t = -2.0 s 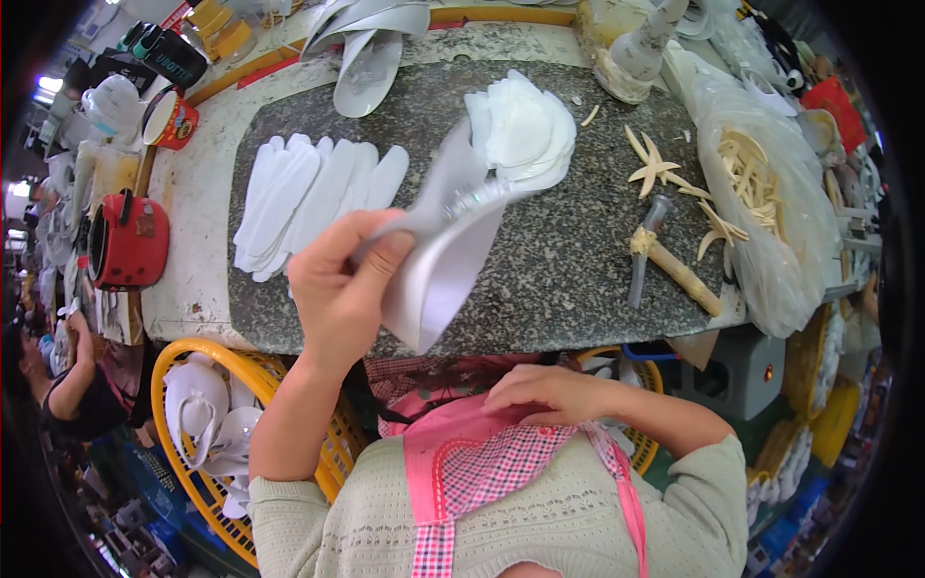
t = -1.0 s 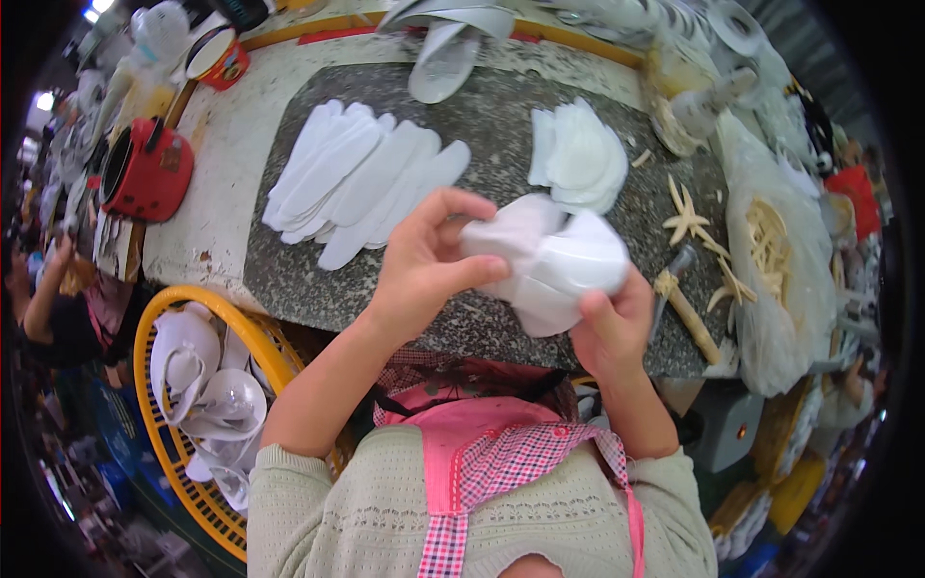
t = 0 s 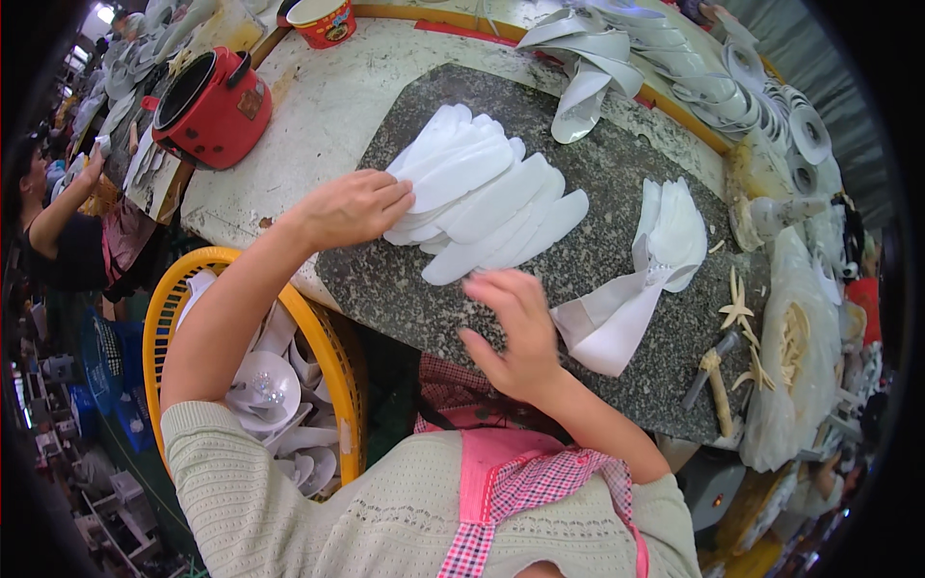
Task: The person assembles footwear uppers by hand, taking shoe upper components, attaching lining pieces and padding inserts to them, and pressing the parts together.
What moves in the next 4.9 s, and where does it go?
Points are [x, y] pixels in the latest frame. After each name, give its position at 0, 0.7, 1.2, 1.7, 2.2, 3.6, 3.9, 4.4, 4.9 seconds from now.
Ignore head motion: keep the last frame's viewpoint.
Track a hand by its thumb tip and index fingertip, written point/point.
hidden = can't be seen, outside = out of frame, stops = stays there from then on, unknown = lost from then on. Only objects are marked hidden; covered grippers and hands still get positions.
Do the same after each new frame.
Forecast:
white shoe upper with rhinestone bow: [613, 318] [613, 318] [613, 318] [613, 318] [613, 318] [610, 288] [600, 259] [575, 278] [569, 321]
long white lining strip: [454, 173] [163, 94] [197, 106] [199, 108] [177, 114] [677, 342] [648, 359] [628, 374] hidden
left hand: [390, 214]/[411, 193] [139, 87]/[136, 80] [197, 106]/[191, 104] [191, 112]/[192, 114] [156, 123]/[160, 127] [574, 330]/[588, 307] [575, 325]/[577, 310] [537, 339]/[555, 323] [524, 344]/[549, 320]

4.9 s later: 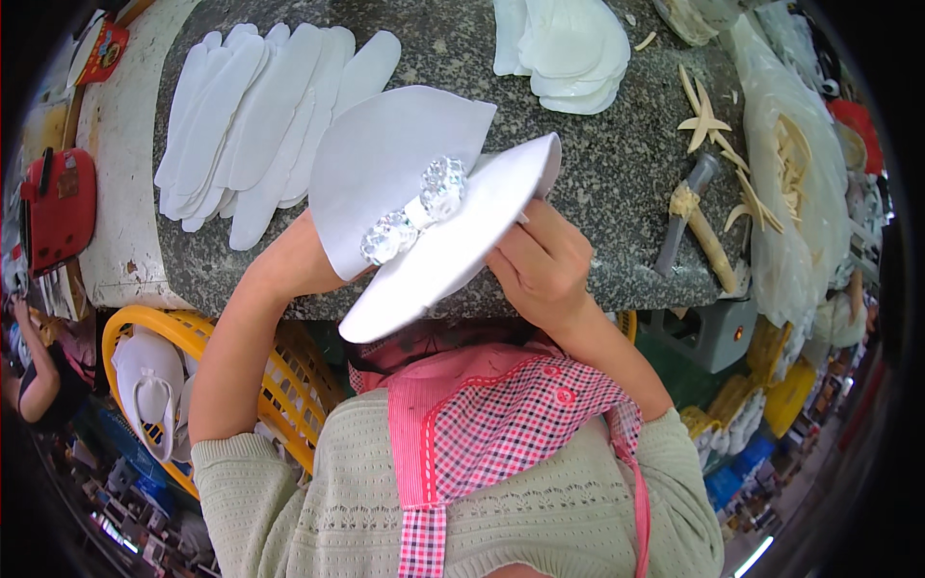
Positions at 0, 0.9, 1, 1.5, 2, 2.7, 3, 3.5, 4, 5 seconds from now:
white shoe upper with rhinestone bow: [431, 210] [448, 215] [451, 205] [461, 145] [479, 138] [535, 225] [489, 159] [399, 196] [407, 182] [444, 164]
long white lining strip: hidden hidden hidden [495, 208] [496, 196] [461, 210] [446, 217] [420, 228] [429, 198] [464, 195]
left hand: [395, 257]/[418, 211] [389, 249]/[410, 209] [394, 248]/[418, 210] [404, 242]/[447, 194] [419, 224]/[446, 202] [419, 279]/[448, 259] [426, 299]/[440, 283] [411, 293]/[416, 275] [437, 260]/[431, 226] [437, 267]/[437, 225]
right hand: [475, 244]/[495, 224] [474, 243]/[492, 228] [473, 242]/[485, 226] [515, 189]/[519, 164] [511, 167]/[532, 126] [491, 246]/[459, 184] [460, 244]/[456, 195] [450, 228]/[452, 207] [462, 213]/[460, 195] [500, 199]/[481, 194]

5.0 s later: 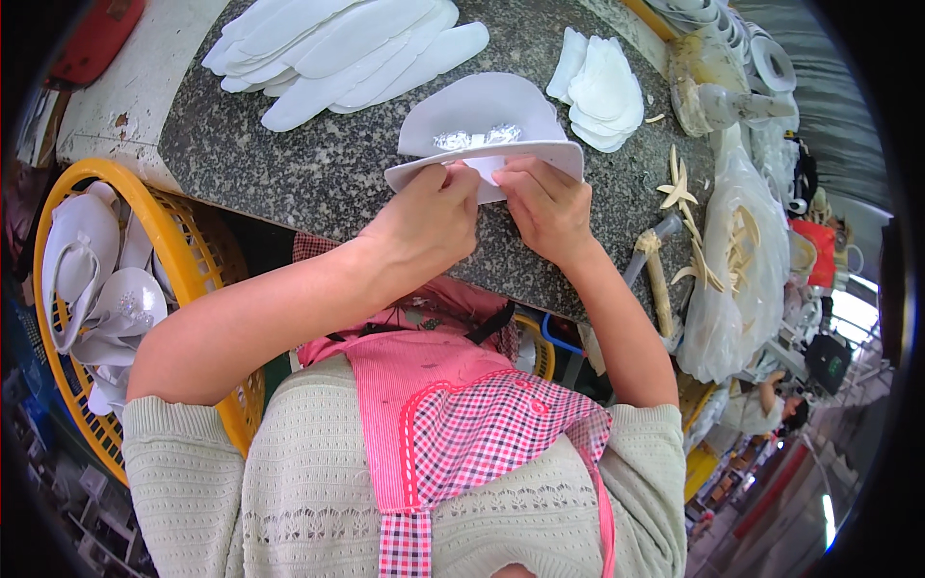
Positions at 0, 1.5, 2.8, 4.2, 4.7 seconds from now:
white shoe upper with rhinestone bow: [484, 140] [584, 137] [504, 199] [516, 115] [507, 122]
hammer with wooden handle: [653, 266] [653, 266] [606, 277] [653, 281] [653, 281]
left hand: [436, 228]/[452, 190] [590, 160]/[559, 91] [449, 214]/[477, 187] [471, 150]/[483, 157] [464, 156]/[478, 160]
right hand: [511, 189]/[502, 176] [611, 194]/[596, 106] [576, 281]/[591, 265] [671, 186]/[670, 173] [671, 197]/[680, 198]

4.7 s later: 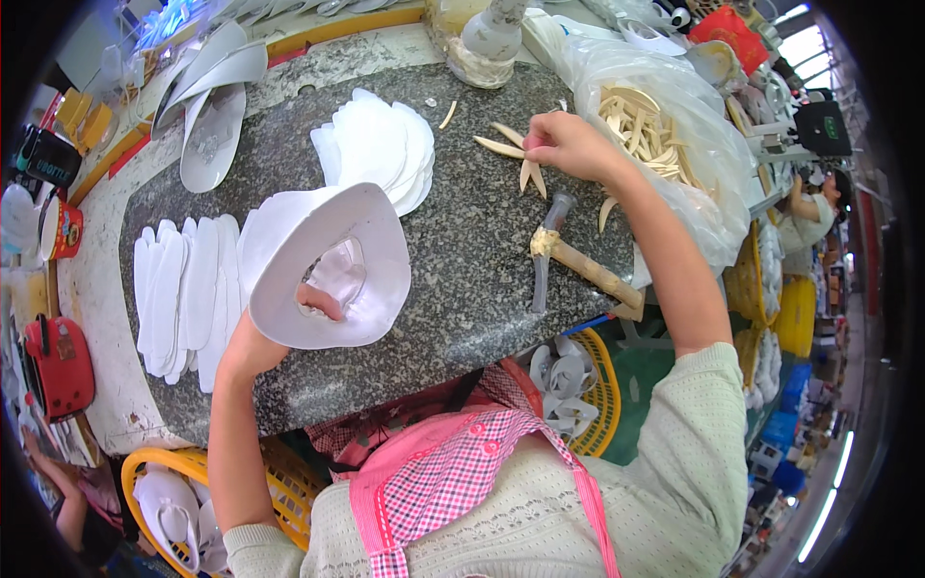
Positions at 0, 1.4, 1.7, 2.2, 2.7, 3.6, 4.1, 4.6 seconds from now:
white shoe upper with rhinestone bow: [327, 266] [336, 312] [341, 314] [324, 325] [334, 313] [328, 313] [330, 280] [329, 266]
beige crescent padding insert: [515, 137] hidden [333, 331] [336, 335] [336, 325] [338, 310] [342, 300] [345, 297]
left hand: [320, 320]/[330, 313] [320, 357]/[325, 322] [318, 357]/[326, 337] [327, 350]/[333, 313] [323, 367]/[336, 334] [338, 376]/[343, 335] [328, 352]/[339, 314] [330, 351]/[341, 314]
right hand: [532, 158]/[541, 151] [359, 307]/[346, 303] [353, 307]/[341, 302] [353, 309]/[341, 306] [357, 309]/[340, 301] [350, 302]/[341, 294] [353, 286]/[344, 277] [351, 280]/[345, 261]

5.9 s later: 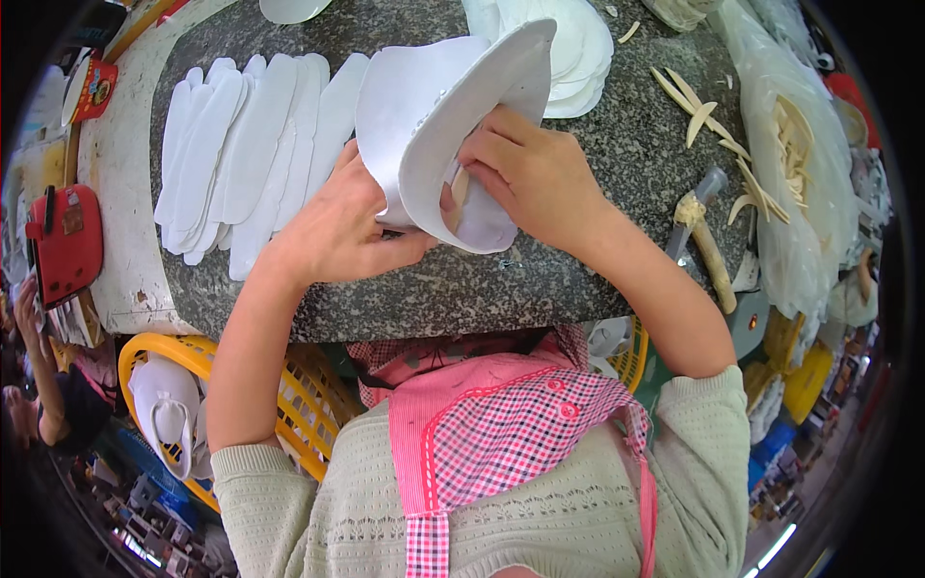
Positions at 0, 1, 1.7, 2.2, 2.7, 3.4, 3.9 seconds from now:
white shoe upper with rhinestone bow: [451, 133] [453, 145] [527, 194] [550, 220] [540, 205] [524, 188] [539, 199]
left hand: [415, 249]/[444, 208] [418, 252]/[444, 206] [479, 248]/[489, 201] [558, 320]/[528, 259] [509, 290]/[491, 262] [477, 263]/[466, 242] [475, 269]/[471, 240]
right hand: [481, 167]/[472, 153] [491, 202]/[478, 169] [539, 302]/[518, 177] [619, 270]/[555, 139] [631, 237]/[551, 142] [538, 223]/[535, 142] [528, 246]/[537, 181]

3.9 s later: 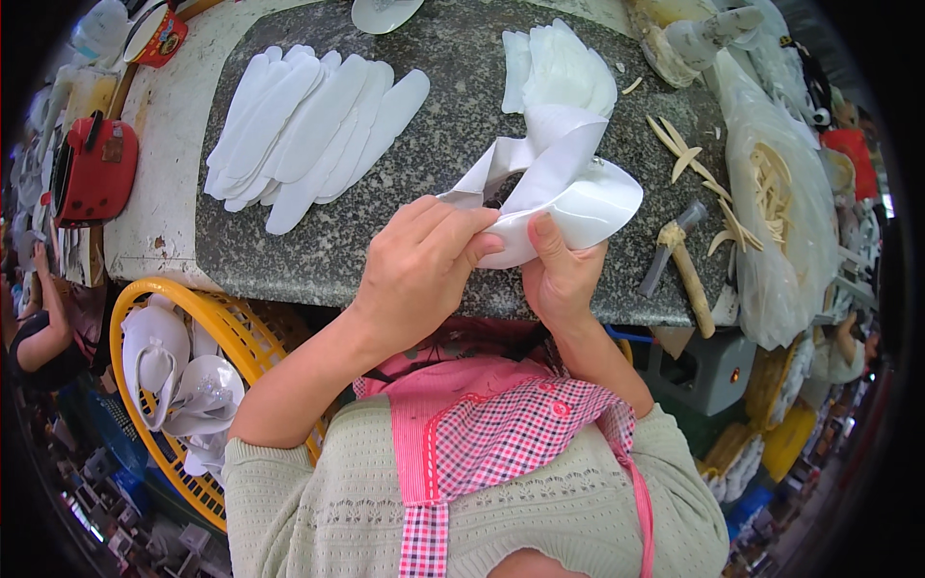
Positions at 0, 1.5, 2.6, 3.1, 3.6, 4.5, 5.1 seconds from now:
white shoe upper with rhinestone bow: [549, 191] [515, 182] [510, 163] [505, 163] [520, 177] [526, 209] [511, 213]
left hand: [494, 241]/[495, 214] [483, 256]/[495, 234] [483, 208]/[458, 166] [484, 223]/[462, 195] [484, 246]/[493, 229] [505, 270]/[509, 228] [506, 259]/[496, 246]
right hand: [538, 223]/[548, 180] [546, 210]/[535, 171] [529, 209]/[536, 163] [524, 207]/[537, 163] [591, 189]/[561, 153] [568, 206]/[544, 167] [536, 238]/[539, 190]

